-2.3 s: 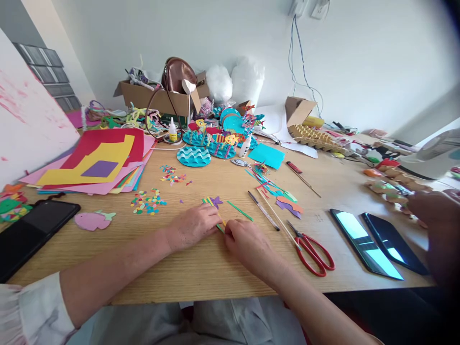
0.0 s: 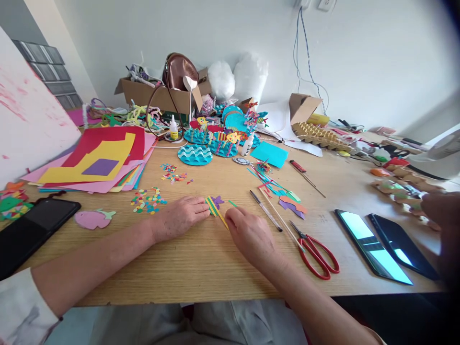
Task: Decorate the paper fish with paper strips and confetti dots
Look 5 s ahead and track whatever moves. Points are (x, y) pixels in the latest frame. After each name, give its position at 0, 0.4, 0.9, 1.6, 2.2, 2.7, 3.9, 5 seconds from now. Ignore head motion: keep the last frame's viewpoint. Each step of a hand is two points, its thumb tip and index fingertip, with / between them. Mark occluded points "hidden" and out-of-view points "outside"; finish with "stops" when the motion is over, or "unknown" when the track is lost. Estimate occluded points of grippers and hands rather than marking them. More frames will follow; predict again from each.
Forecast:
green paper strip: (222, 217) (222, 213) (233, 212) (248, 216) (233, 214) (232, 206) (218, 202) (217, 202)
left hand: (203, 218)/(211, 216) (202, 218)/(211, 217) (203, 217)/(210, 215) (197, 208)/(212, 210) (233, 202)/(222, 213) (235, 195)/(222, 198) (212, 192)/(211, 195) (211, 192)/(210, 196)
right hand: (229, 218)/(227, 224) (234, 213)/(232, 217) (250, 216)/(247, 221) (263, 221)/(262, 227) (248, 220)/(244, 226) (242, 214)/(238, 216) (228, 217)/(226, 219) (227, 215)/(224, 219)

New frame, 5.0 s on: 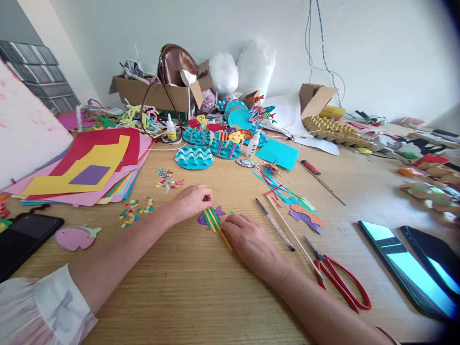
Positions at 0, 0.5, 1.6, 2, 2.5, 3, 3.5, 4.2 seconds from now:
green paper strip: (216, 216) (215, 217) (216, 218) (215, 216) (214, 219) (213, 221) (213, 221) (214, 230)
left hand: (209, 203)/(209, 207) (208, 203)/(208, 207) (207, 199)/(209, 202) (219, 246)/(227, 241) (221, 261)/(228, 245) stops
right hand: (227, 232)/(224, 236) (227, 232)/(224, 236) (227, 232)/(223, 238) (239, 214)/(235, 222) (217, 212)/(218, 219) (213, 206)/(213, 213) (213, 202)/(211, 208) (234, 216)/(228, 219)

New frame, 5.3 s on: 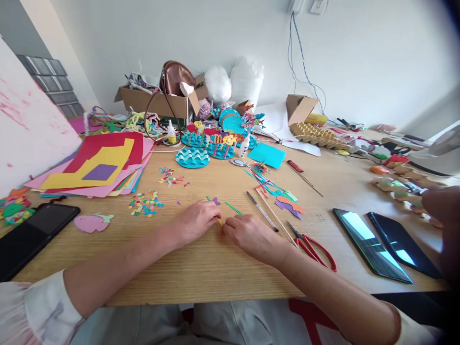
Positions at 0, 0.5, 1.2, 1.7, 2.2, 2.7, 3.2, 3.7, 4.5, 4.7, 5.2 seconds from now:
yellow paper strip: (221, 222) (222, 224) (222, 226) (222, 224) (224, 221) (223, 210) (224, 211) (226, 204) (227, 203) (227, 204) (228, 212)
left hand: (216, 220)/(219, 221) (219, 219)/(216, 221) (219, 218)/(218, 220) (222, 220)/(222, 223) (222, 220)/(221, 219) (221, 212)/(221, 215) (221, 213)/(232, 200) (206, 211)/(212, 213) (207, 217)/(214, 217) stops
right hand: (232, 233)/(230, 235) (230, 227)/(230, 232) (230, 222)/(228, 228) (229, 227)/(227, 231) (232, 223)/(228, 228) (229, 218)/(222, 214) (223, 213)/(219, 214) (230, 216)/(225, 219) (231, 216)/(227, 221) (230, 216)/(227, 221) (234, 211)/(233, 217)

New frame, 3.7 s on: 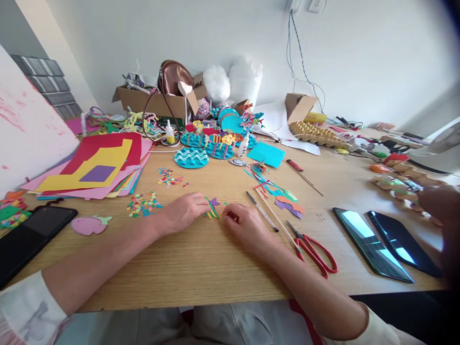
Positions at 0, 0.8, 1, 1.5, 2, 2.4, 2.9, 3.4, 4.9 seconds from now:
yellow paper strip: (225, 204) (226, 204) (226, 204) (227, 213) (229, 214) (232, 210) (225, 209) (220, 200) (213, 205)
left hand: (205, 211)/(211, 214) (206, 218)/(213, 217) (206, 219)/(213, 217) (205, 219)/(212, 219) (205, 219)/(214, 219) (211, 205)/(212, 210) (226, 207)/(217, 213) (219, 195)/(214, 196) (210, 196)/(209, 198)
right hand: (229, 216)/(224, 220) (230, 217)/(226, 221) (230, 217)/(226, 221) (233, 212)/(232, 217) (236, 214)/(236, 219) (239, 210)/(237, 215) (236, 216)/(230, 221) (230, 208)/(226, 211) (220, 213)/(218, 214)

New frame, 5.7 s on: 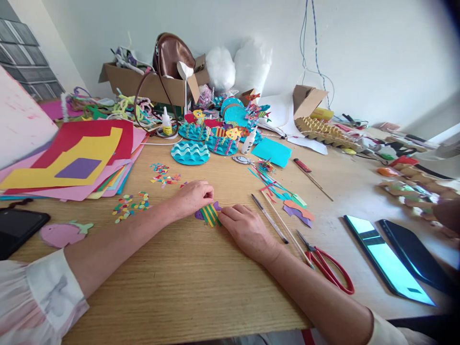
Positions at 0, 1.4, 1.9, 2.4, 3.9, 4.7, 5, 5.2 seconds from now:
left hand: (211, 199)/(209, 202) (211, 217)/(217, 220) (218, 244)/(222, 231) stops
right hand: (222, 222)/(220, 222) (235, 213)/(227, 215) (220, 208)/(217, 212) (215, 202)/(212, 208) (212, 200)/(209, 207) (214, 206)/(212, 213) stops

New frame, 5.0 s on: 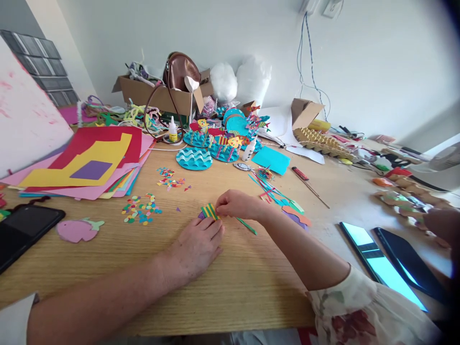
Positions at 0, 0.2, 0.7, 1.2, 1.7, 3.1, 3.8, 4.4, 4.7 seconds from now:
yellow paper strip: (214, 211) (216, 214) (216, 214) (216, 211) (217, 214) (219, 213) (218, 215) (218, 222) (218, 222)
left hand: (221, 247)/(224, 230) (221, 246)/(224, 230) (221, 247)/(223, 229) (221, 247)/(224, 230) (221, 247)/(224, 229) (216, 249)/(222, 235) (214, 257)/(220, 241) stops
right hand: (219, 211)/(218, 218) (217, 209)/(216, 217) (214, 206)/(211, 213) (217, 206)/(214, 212) (214, 206)/(210, 211) (227, 219)/(226, 225) (222, 218)/(221, 225) (209, 214)/(208, 219) (209, 206)/(206, 212)

